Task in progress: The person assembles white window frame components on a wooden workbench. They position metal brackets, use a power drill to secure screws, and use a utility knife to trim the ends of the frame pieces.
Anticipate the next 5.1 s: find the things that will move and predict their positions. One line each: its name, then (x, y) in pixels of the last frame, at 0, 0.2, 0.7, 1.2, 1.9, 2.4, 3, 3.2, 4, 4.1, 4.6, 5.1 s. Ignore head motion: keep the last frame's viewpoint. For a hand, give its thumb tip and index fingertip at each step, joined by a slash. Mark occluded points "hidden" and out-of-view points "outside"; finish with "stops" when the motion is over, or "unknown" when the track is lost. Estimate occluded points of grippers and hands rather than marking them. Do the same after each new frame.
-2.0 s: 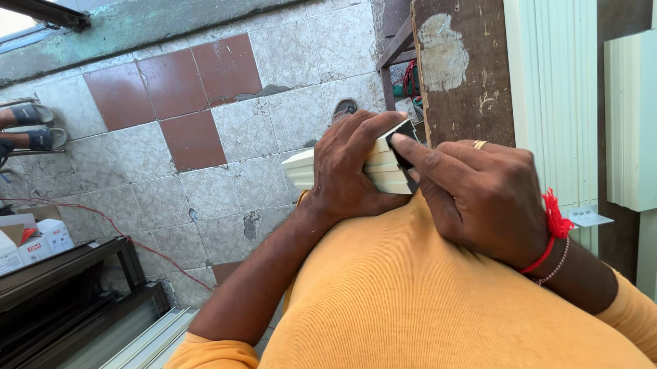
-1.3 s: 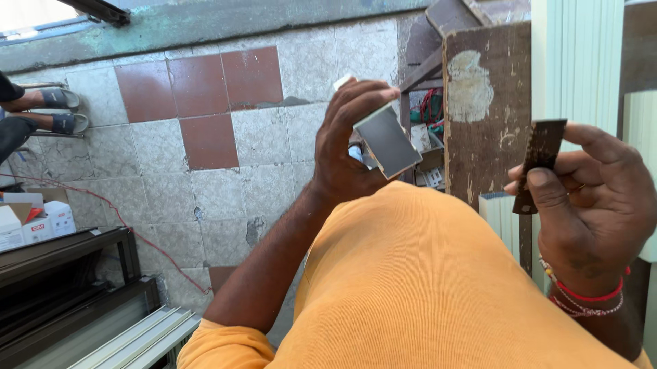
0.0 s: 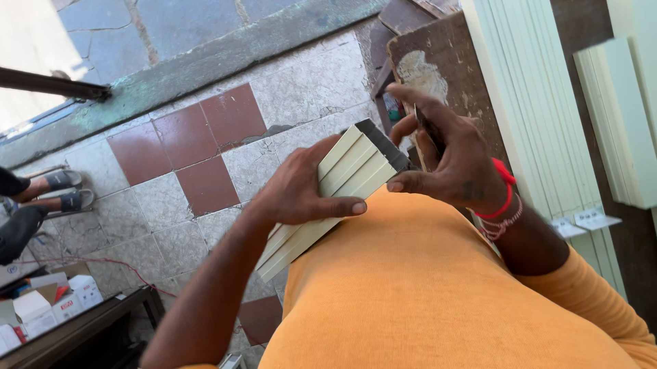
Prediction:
short white hollow frame profile: (326, 197) (329, 196) (332, 205) (334, 208) (338, 207) (343, 212) (327, 209) (311, 211) (289, 219) (295, 219) (300, 214) (304, 211)
flat dark metal blade: (430, 131) (412, 145) (400, 158) (395, 158) (408, 154) (399, 150) (402, 152) (403, 168) (407, 161) (430, 136) (442, 179) (431, 161)
left hand: (367, 212)/(357, 140) (364, 211)/(335, 166) (368, 216)/(336, 179) (372, 224)/(344, 182) (386, 228)/(355, 186) (384, 231)/(354, 190) (375, 237)/(344, 193) (376, 233)/(339, 194) (374, 228)/(339, 195) (376, 228)/(341, 196) (381, 226)/(352, 192) (380, 227)/(354, 196)
right hand: (390, 182)/(395, 91) (419, 149)/(406, 124) (408, 164)/(404, 146) (404, 159)/(397, 141) (418, 152)/(415, 137) (404, 154)/(407, 134) (416, 157)/(413, 140) (407, 171)/(411, 162) (416, 155)/(413, 161) (430, 127)/(429, 132) (422, 174)/(423, 168) (430, 159)/(436, 157)

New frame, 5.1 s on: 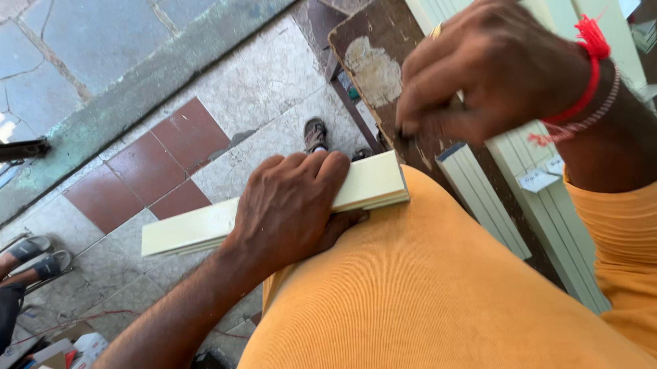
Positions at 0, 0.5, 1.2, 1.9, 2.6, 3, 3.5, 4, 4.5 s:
short white hollow frame profile: (279, 208) (328, 194) (394, 191) (591, 132) outside outside outside outside outside
flat dark metal blade: (406, 131) (454, 154) (531, 114) (572, 224) (626, 283) outside (566, 302) (538, 279) (570, 258)
short white hollow frame profile: (483, 201) (483, 201) (483, 201) (483, 201) (483, 201) (483, 201) (573, 293) (646, 340) (628, 290)
left hand: (364, 210)/(330, 182) (383, 206)/(340, 165) (400, 194)/(371, 153) (513, 53)/(500, 25) (560, 111)/(561, 100) (528, 188)/(525, 170) (467, 189)/(515, 177) (589, 348)/outside (597, 323)/outside
right hand: (404, 129)/(410, 125) (431, 155)/(438, 142) (534, 131)/(533, 114) (544, 214)/(608, 206) (620, 266)/(616, 273) outside (539, 293)/(571, 283) (507, 269)/(551, 253) (544, 247)/(564, 225)

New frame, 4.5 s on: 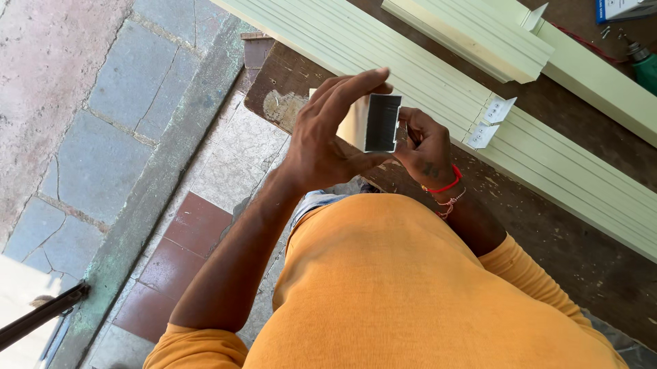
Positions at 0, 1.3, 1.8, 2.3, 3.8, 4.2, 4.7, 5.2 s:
flat dark metal blade: (412, 133) (443, 121) (447, 119) (427, 140) (414, 125) (428, 149) (453, 127) (430, 124)
short white hollow frame profile: (361, 121) (365, 120) (360, 116) (364, 114) (356, 94) (361, 97) (359, 95) (355, 92)
left hand: (402, 162)/(385, 69) (401, 159)/(394, 90) (402, 154)/(404, 97) (389, 142)/(375, 85) (402, 133)/(411, 82) (400, 136)/(411, 83) (405, 129)/(411, 78) (409, 117)/(414, 66)
right hand: (388, 140)/(390, 113) (409, 112)/(417, 116) (418, 114)/(427, 116) (396, 135)/(418, 93) (427, 149)/(425, 120) (440, 157)/(439, 149) (449, 131)/(451, 123) (444, 121)/(436, 113)

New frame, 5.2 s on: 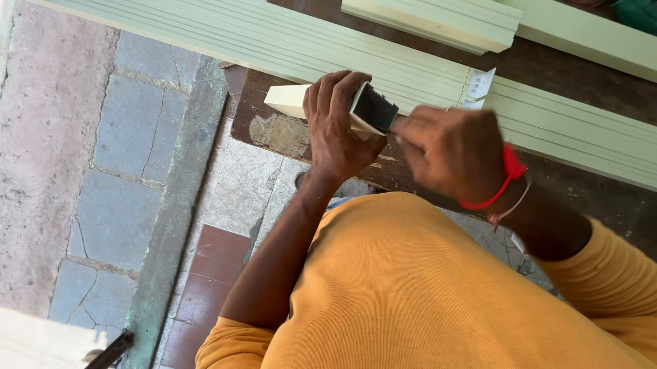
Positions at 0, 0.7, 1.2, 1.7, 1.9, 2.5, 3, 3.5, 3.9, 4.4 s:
flat dark metal blade: (396, 127) (461, 76) (407, 82) (368, 88) (373, 103) (355, 90) (356, 78) (340, 106) (371, 87) (369, 93)
short white hollow frame profile: (328, 106) (272, 95) (294, 105) (233, 71) (211, 63) (207, 54) stops
left hand: (383, 119)/(366, 72) (158, 99)/(181, 70) (191, 111)/(229, 94) (245, 79)/(258, 48) (268, 85)/(275, 50) (267, 79)/(277, 50) (265, 80)/(281, 49) (263, 80)/(280, 50) (278, 85)/(272, 51) (302, 89)/(289, 61)
right hand: (410, 120)/(399, 115) (439, 102)/(443, 77) (390, 107)/(394, 104) (371, 99)/(359, 105) (365, 113)/(371, 78) (339, 105)/(337, 69) (361, 90)/(350, 73) (369, 109)/(360, 113) (386, 95)/(382, 88) (380, 107)/(387, 121)

